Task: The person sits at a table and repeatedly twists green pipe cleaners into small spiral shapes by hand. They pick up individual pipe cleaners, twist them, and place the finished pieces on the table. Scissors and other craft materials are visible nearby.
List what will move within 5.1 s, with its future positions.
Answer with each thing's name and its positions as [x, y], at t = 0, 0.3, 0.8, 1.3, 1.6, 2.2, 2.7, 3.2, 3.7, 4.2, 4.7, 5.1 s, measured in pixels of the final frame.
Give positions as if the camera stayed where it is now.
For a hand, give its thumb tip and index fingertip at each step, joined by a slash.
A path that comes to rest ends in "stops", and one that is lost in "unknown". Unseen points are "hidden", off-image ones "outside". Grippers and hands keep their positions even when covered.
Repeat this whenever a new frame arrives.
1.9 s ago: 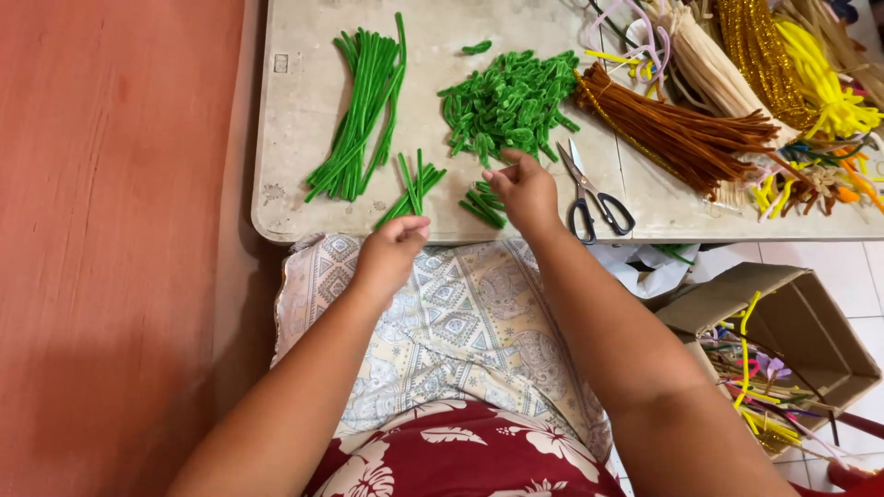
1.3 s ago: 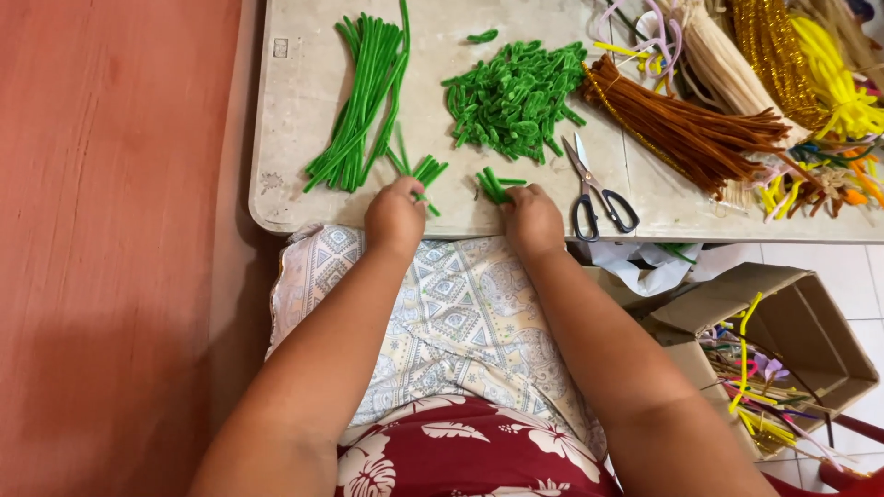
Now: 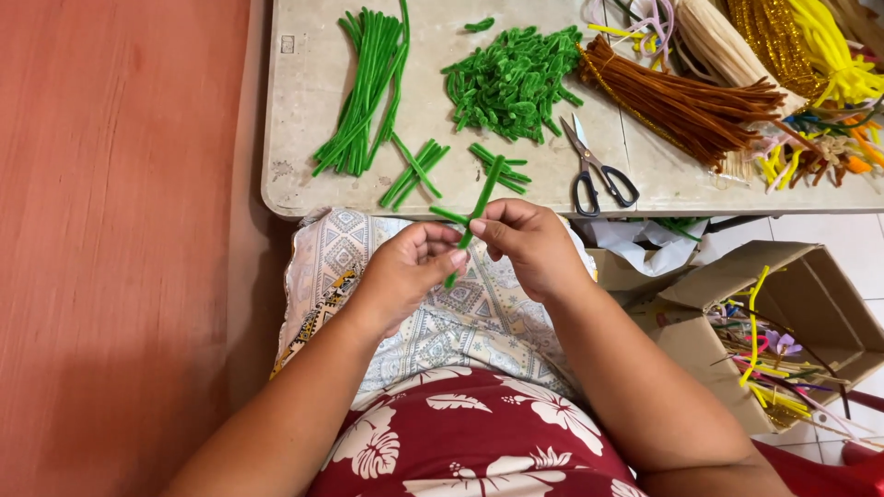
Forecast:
longer green pipe cleaner piece: [474, 221] [460, 223] [466, 230] [466, 228] [461, 230] [468, 235] [464, 233] [468, 240] [471, 246] [477, 256] [478, 254] [469, 251]
short green pipe cleaner piece: [460, 218] [455, 221] [455, 235] [459, 232] [459, 233] [459, 236] [463, 238] [461, 241] [470, 245] [491, 258] [497, 253] [499, 247]
left hand: [462, 255]/[456, 235] [454, 237]/[448, 228] [459, 243]/[457, 227] [463, 243]/[465, 228] [455, 240]/[453, 236] [466, 249]/[463, 235] [461, 237]/[459, 238] [465, 241]/[465, 248] [463, 255]/[463, 260] [467, 255]/[465, 246] [477, 252]/[478, 239] [474, 254]/[478, 243]
right hand: [475, 225]/[477, 223] [470, 240]/[472, 227] [486, 227]/[479, 235] [483, 237]/[482, 233] [508, 214]/[487, 215] [474, 254]/[479, 236] [499, 230]/[489, 224] [481, 253]/[474, 256] [476, 244]/[474, 224] [481, 252]/[479, 253] [486, 249]/[488, 250] [509, 247]/[507, 229]

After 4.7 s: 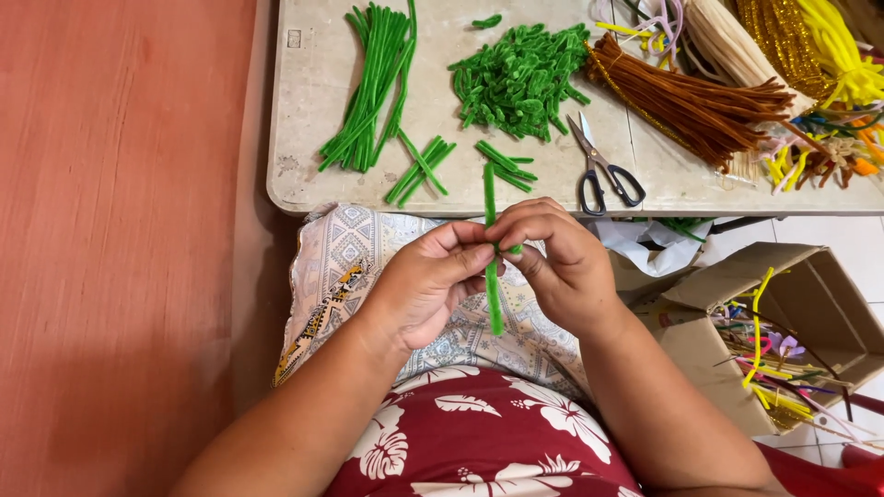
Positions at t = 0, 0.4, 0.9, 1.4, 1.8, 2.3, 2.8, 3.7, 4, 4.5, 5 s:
longer green pipe cleaner piece: [493, 250] [485, 247] [494, 260] [481, 254] [469, 264] [485, 252] [471, 250] [470, 257] [464, 254] [456, 253] [467, 281]
short green pipe cleaner piece: [510, 250] [512, 244] [516, 251] [511, 248] [484, 265] [510, 245] [500, 256] [501, 254] [492, 248] [486, 254] [484, 295]
left hand: [488, 248]/[489, 235] [487, 251]/[490, 239] [492, 268]/[494, 255] [482, 245]/[478, 245] [469, 251]/[466, 256] [484, 256]/[484, 248] [466, 246]/[469, 272] [468, 257]/[461, 269] [459, 253]/[459, 266] [457, 251]/[455, 261] [471, 289]/[466, 287]
right hand: [501, 245]/[502, 246] [523, 243]/[520, 226] [502, 267]/[498, 250] [487, 258]/[489, 249] [481, 257]/[477, 256] [494, 252]/[491, 247] [476, 264]/[478, 258] [482, 260]/[483, 252] [479, 260]/[483, 228] [481, 258]/[484, 243] [467, 278]/[477, 230]

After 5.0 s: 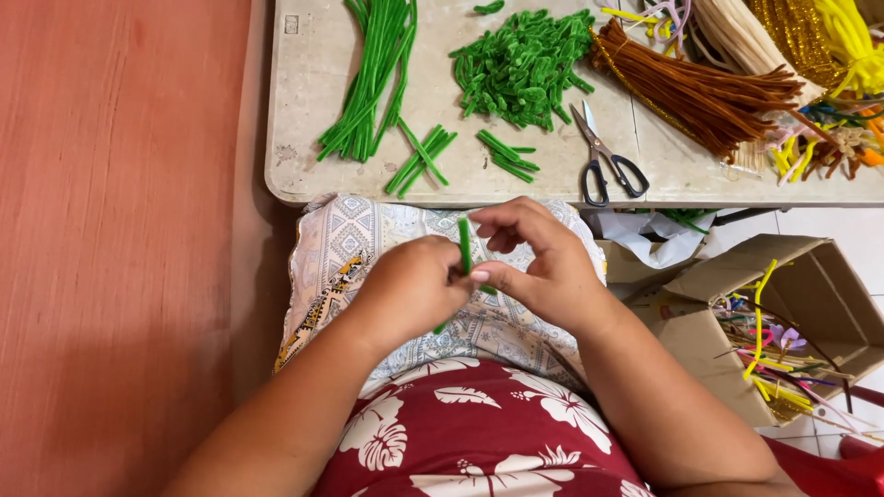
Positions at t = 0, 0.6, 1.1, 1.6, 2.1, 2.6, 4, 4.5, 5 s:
longer green pipe cleaner piece: [467, 273] [464, 244] [467, 263] [475, 250] [484, 247] [478, 241] [495, 229] [502, 241] [509, 224]
short green pipe cleaner piece: [485, 287] [485, 250] [470, 265] [484, 258] [489, 255] [481, 244] [498, 229] [505, 239] [512, 224]
left hand: [472, 282]/[467, 280] [463, 241]/[464, 238] [448, 258]/[450, 262] [458, 247]/[467, 237] [470, 235]/[473, 207] [464, 219]/[465, 208] [485, 235]/[481, 224] [485, 260]/[490, 268] [494, 250]/[493, 250]
right hand: [468, 270]/[478, 221] [505, 239]/[506, 233] [475, 263]/[475, 257] [477, 259]/[482, 249] [480, 246]/[485, 241] [467, 260]/[482, 222] [516, 221]/[514, 213] [500, 243]/[496, 229] [497, 245]/[503, 223]

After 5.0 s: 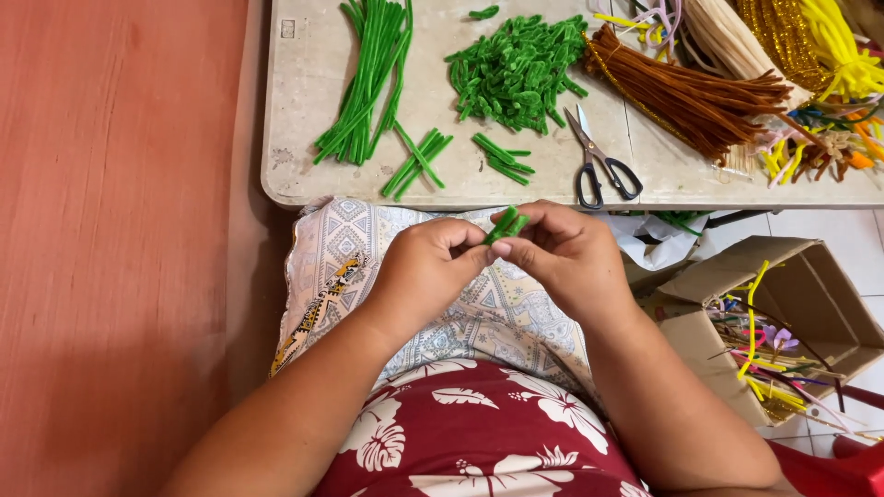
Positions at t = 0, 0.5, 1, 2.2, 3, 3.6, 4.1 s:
longer green pipe cleaner piece: [504, 226] [507, 228] [509, 240] [515, 237] [518, 243] [518, 258] [506, 255]
short green pipe cleaner piece: [507, 226] [510, 228] [511, 239] [518, 237] [521, 243] [521, 258] [508, 255]
right hand: [493, 247]/[498, 226] [495, 238]/[496, 232] [499, 252]/[499, 225] [520, 246]/[507, 246] [508, 252]/[507, 242] [502, 267]/[503, 261] [527, 247]/[499, 251]

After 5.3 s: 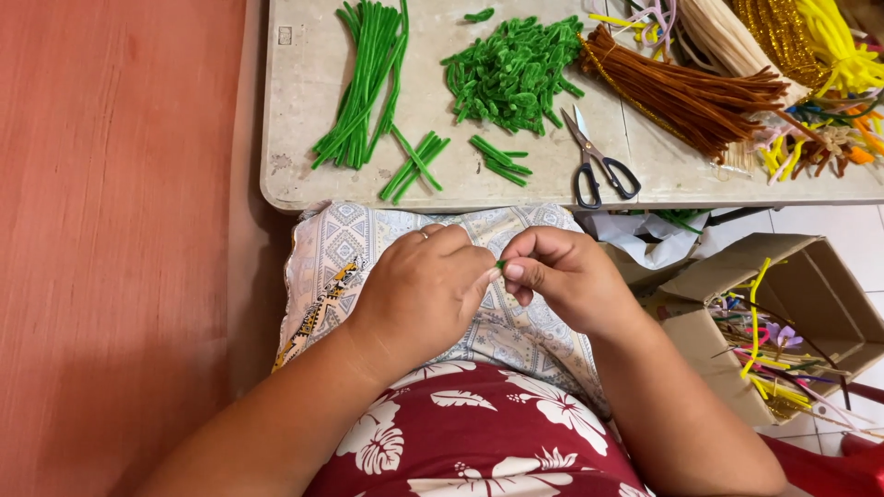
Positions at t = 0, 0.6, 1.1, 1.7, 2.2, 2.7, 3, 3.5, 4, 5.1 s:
longer green pipe cleaner piece: [500, 265] [485, 266] [474, 235] [491, 225] [471, 240] hidden hidden hidden hidden hidden
short green pipe cleaner piece: [500, 265] [485, 266] [474, 235] [491, 225] [471, 240] hidden hidden hidden hidden hidden
longer green pipe cleaner piece: [416, 157] [416, 157] [416, 157] [416, 157] [416, 157] [416, 157] [416, 157] [416, 157] [418, 155] [493, 188]
short green pipe cleaner piece: hidden hidden hidden hidden hidden hidden hidden [516, 155] [533, 165] [489, 187]
left hand: [488, 270]/[487, 271] [478, 271]/[477, 275] [473, 221]/[484, 214] [457, 201]/[496, 214] [462, 213]/[465, 224] [414, 215]/[414, 206] [403, 216]/[401, 194] [422, 176]/[419, 168] [455, 197]/[448, 178] [472, 258]/[479, 236]
right hand: [504, 270]/[503, 271] [503, 268]/[493, 265] [488, 250]/[479, 246] [497, 243]/[487, 241] [469, 260]/[465, 250] [502, 110]/[534, 88] [512, 175]/[515, 166] [521, 167]/[519, 146] [534, 178]/[556, 139] [504, 200]/[497, 189]

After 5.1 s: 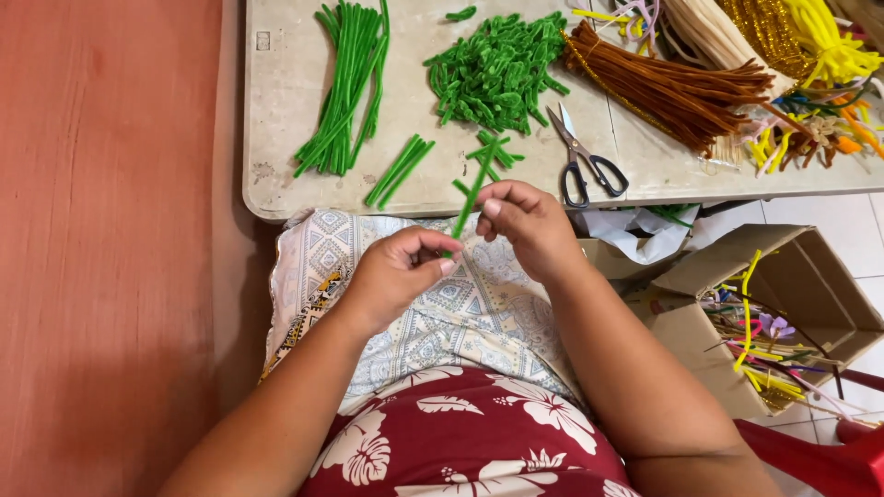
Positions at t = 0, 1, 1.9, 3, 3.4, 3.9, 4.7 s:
longer green pipe cleaner piece: [472, 196] [445, 222] [454, 239] [435, 229] [455, 242] [456, 250] [446, 249]
short green pipe cleaner piece: [471, 193] [446, 222] [448, 233] [439, 229] [446, 240] [447, 256] [469, 250]
left hand: [455, 267]/[461, 244] [438, 233]/[436, 217] [456, 242]/[454, 238] [438, 231]/[433, 234] [449, 254]/[449, 254] [450, 266]/[449, 265] [449, 254]/[458, 242]
right hand: [486, 206]/[479, 195] [458, 249]/[461, 218] [468, 229]/[467, 241] [464, 258]/[464, 235] [459, 246]/[453, 248] [450, 254]/[441, 245] [474, 251]/[483, 251]

